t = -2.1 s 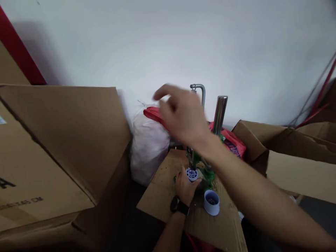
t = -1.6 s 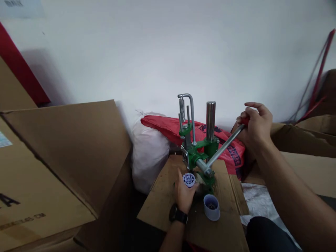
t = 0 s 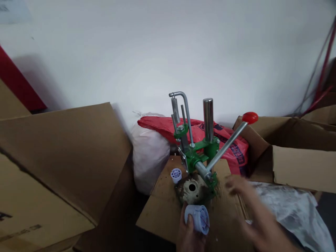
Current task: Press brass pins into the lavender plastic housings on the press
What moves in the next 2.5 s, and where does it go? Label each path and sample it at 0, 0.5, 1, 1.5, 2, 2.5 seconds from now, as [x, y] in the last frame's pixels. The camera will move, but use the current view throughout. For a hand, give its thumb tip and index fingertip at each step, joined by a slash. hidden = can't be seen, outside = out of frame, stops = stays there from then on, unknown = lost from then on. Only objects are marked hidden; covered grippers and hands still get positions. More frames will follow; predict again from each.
lavender plastic housing: [197, 218] [196, 216] [196, 223] [202, 232] [186, 189] hidden
left hand: [190, 212]/[189, 199] [202, 231]/[182, 200] [210, 234]/[187, 194] [210, 247]/[189, 199] [193, 199]/[174, 175] unknown
right hand: [235, 202]/[229, 181] [204, 231]/[188, 210] [199, 224]/[195, 225] [203, 213]/[201, 218] [242, 151]/[253, 140] [235, 102]/[233, 97]

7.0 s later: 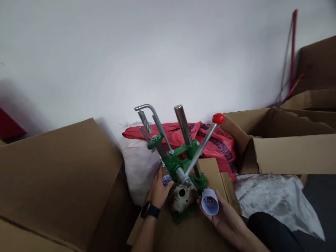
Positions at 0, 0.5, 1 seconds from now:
lavender plastic housing: hidden [154, 197] [219, 236]
lavender plastic housing: [209, 202] [217, 195] [250, 175]
right hand: [214, 189]/[209, 191] [220, 184]/[213, 186] [256, 156]/[242, 163]

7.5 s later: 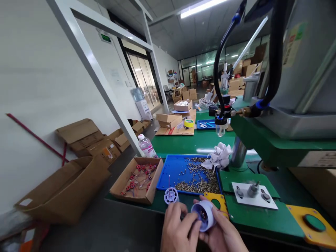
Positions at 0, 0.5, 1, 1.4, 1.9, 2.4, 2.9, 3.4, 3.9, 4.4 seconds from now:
lavender plastic housing: [171, 197] [171, 197] [171, 197] [171, 197] [170, 200] [167, 221] [177, 221] [182, 216] [188, 214] [190, 216]
lavender plastic housing: [203, 216] [197, 219] [198, 214] [201, 216] [189, 211] [185, 210] [180, 209] stops
left hand: [191, 220]/[194, 218] [189, 219]/[193, 225] [191, 219]/[196, 219] [177, 182]/[179, 183] [175, 199]/[163, 183] [165, 215]/[150, 191] [147, 229]/[143, 203] [184, 221]/[186, 217] [182, 215]/[186, 217] [182, 216]/[189, 218]
right hand: [212, 210]/[202, 201] [206, 214]/[200, 199] [209, 213]/[204, 197] [214, 213]/[207, 200] [197, 217]/[186, 204] [187, 235]/[180, 205] [192, 220]/[184, 200] [195, 214]/[190, 207] [197, 218]/[193, 200] [197, 222]/[195, 196]

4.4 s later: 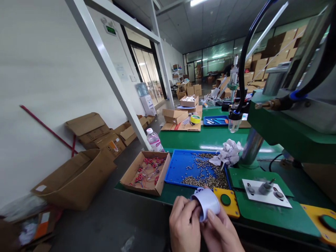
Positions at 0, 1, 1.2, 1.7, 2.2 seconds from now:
lavender plastic housing: [206, 204] [202, 212] [202, 213] [222, 205] [228, 201]
left hand: [194, 205]/[201, 207] [194, 212]/[198, 223] [196, 214]/[198, 225] [186, 188]/[189, 189] [183, 171]/[184, 169]
right hand: [210, 211]/[205, 187] [203, 223]/[204, 194] [203, 227]/[205, 197] [222, 209]/[228, 185] [238, 189]/[221, 181]

